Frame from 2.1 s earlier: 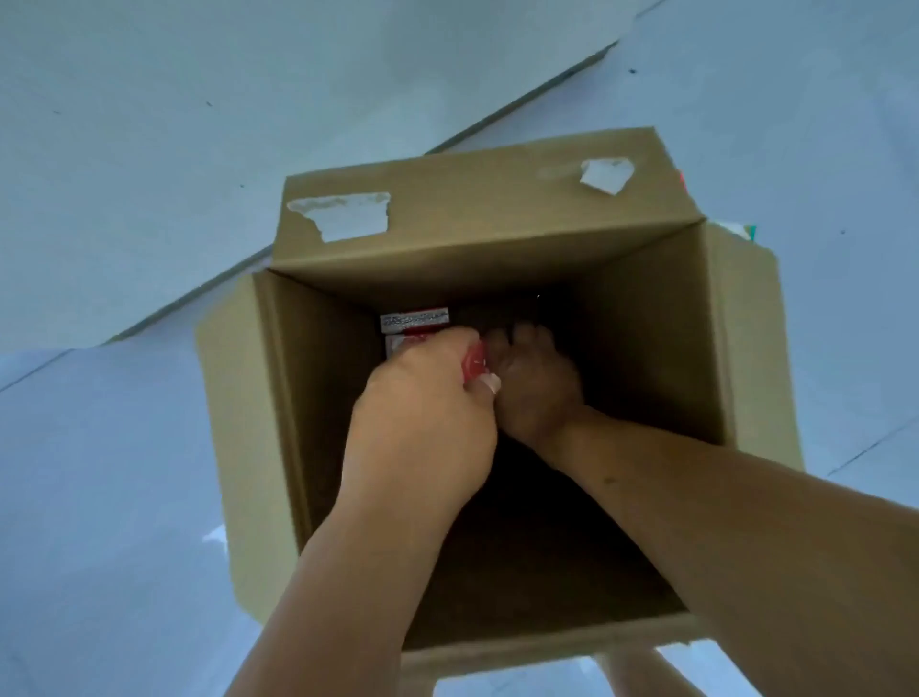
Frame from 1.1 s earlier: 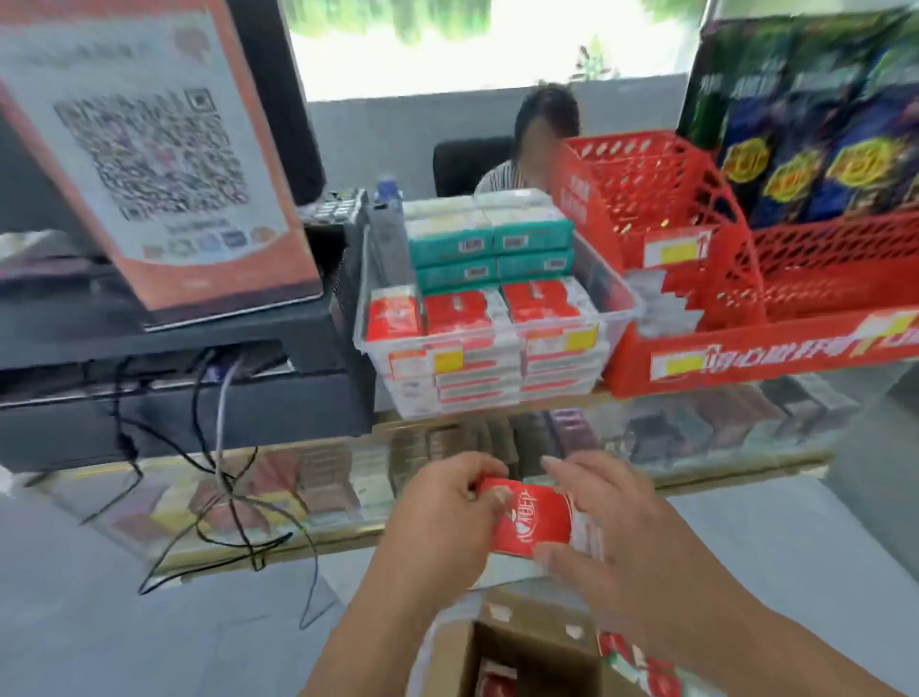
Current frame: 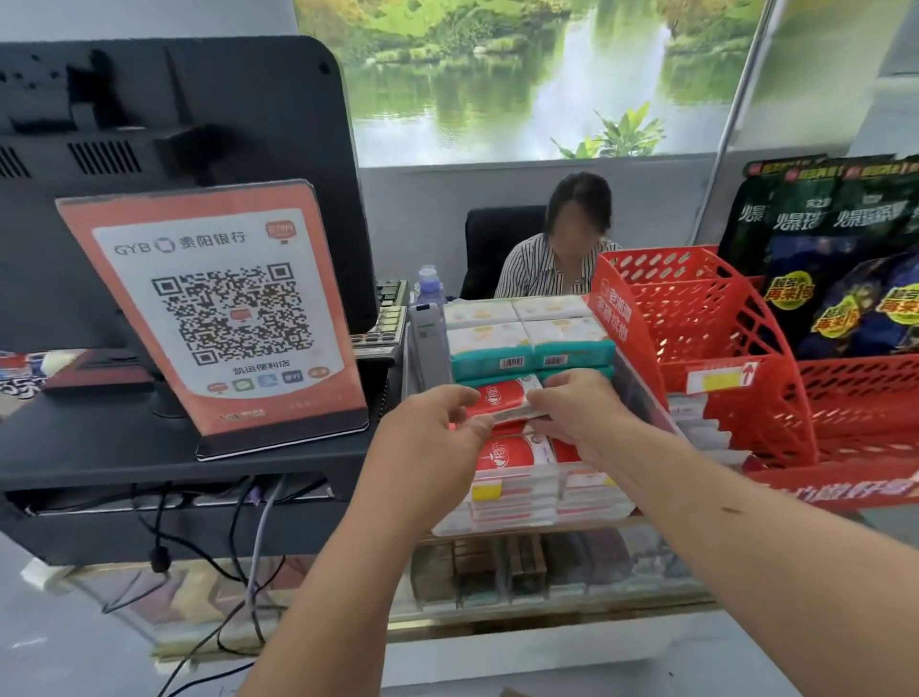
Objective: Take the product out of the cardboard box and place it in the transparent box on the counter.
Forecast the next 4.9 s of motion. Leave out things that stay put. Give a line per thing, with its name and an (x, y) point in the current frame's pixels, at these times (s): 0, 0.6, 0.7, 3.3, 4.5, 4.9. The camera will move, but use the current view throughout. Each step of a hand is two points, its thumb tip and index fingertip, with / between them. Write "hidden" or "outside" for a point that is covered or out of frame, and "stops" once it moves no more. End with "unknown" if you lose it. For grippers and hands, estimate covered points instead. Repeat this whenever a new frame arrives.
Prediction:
red and white tissue pack: hidden hidden hidden outside outside (585, 583)
left hand: (488, 408)/(482, 386) (526, 438)/(525, 417) (535, 453)/(536, 432) outside outside (538, 538)/(546, 527)
right hand: (525, 401)/(531, 397) (553, 409)/(553, 408) (557, 423)/(555, 416) outside outside/(615, 684) (619, 549)/(610, 542)

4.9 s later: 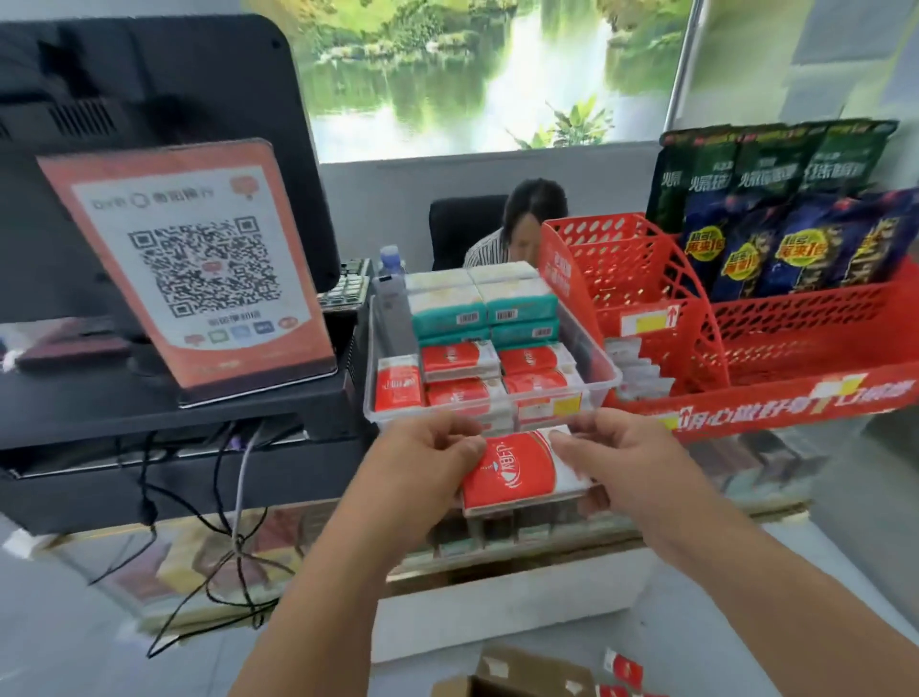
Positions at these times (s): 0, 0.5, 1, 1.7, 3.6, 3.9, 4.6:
red and white tissue pack: (524, 469) (470, 365) (463, 377) stops
red and white tissue pack: outside outside outside outside outside outside (536, 696)
left hand: (483, 435)/(490, 428) (426, 349)/(435, 345) (437, 366)/(445, 362) (568, 543)/(571, 530) outside outside (528, 688)/(536, 675)
right hand: (551, 440)/(545, 438) (495, 343)/(494, 348) (494, 349)/(490, 346) (610, 547)/(592, 528) unknown

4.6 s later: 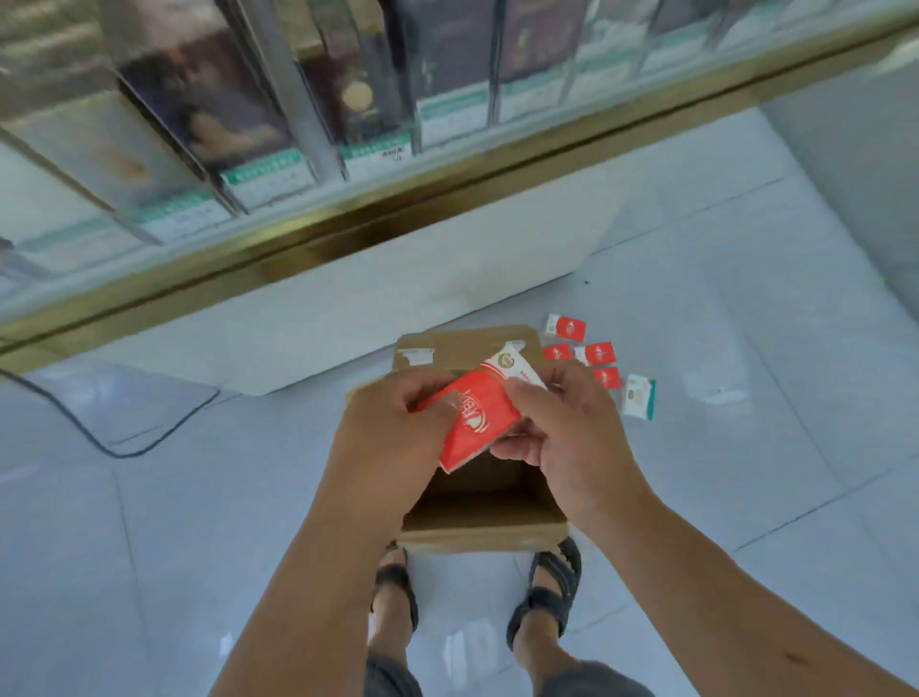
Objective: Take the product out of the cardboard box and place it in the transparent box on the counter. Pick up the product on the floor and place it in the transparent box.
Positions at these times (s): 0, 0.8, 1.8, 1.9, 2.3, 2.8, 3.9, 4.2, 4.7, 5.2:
open cardboard box: (477, 446) (477, 446) (477, 446) (477, 446) (477, 446) (477, 446) (378, 406) (348, 413) (320, 424) (320, 424)

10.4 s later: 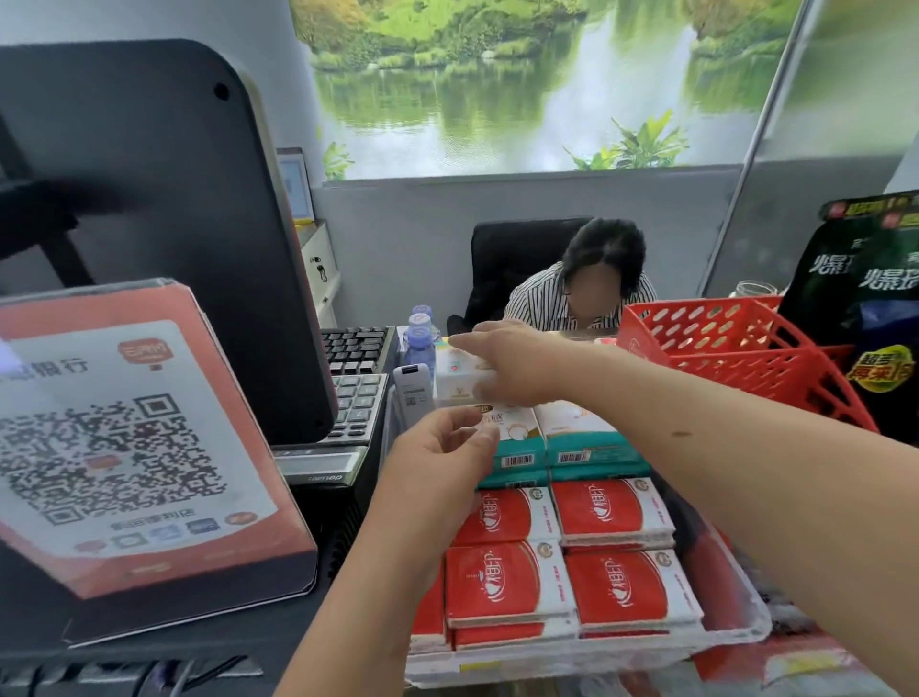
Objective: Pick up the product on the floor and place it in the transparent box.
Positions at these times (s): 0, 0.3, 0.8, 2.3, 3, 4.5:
white and teal tissue pack: hidden hidden outside outside outside (681, 508)
left hand: (495, 421)/(498, 412) (510, 451)/(512, 432) outside outside outside (601, 503)/(561, 446)
right hand: (473, 383)/(451, 341) (505, 424)/(484, 365) outside/(731, 629) outside outside (637, 534)/(600, 410)

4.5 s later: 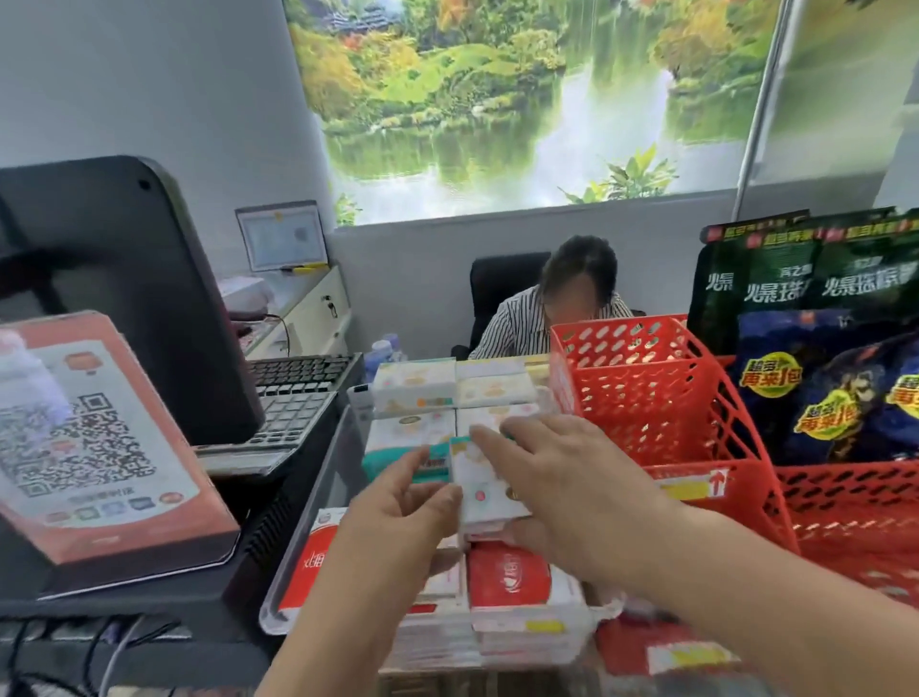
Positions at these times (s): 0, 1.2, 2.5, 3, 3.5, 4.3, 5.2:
white and teal tissue pack: (491, 481) (456, 367) hidden hidden hidden hidden (492, 418)
red and white tissue pack: outside outside outside outside outside outside (533, 641)
left hand: (457, 486)/(437, 443) (435, 433)/(439, 407) outside outside outside outside (459, 635)/(471, 606)
right hand: (495, 516)/(465, 410) (476, 394)/(463, 334) outside outside outside outside outside/(509, 601)

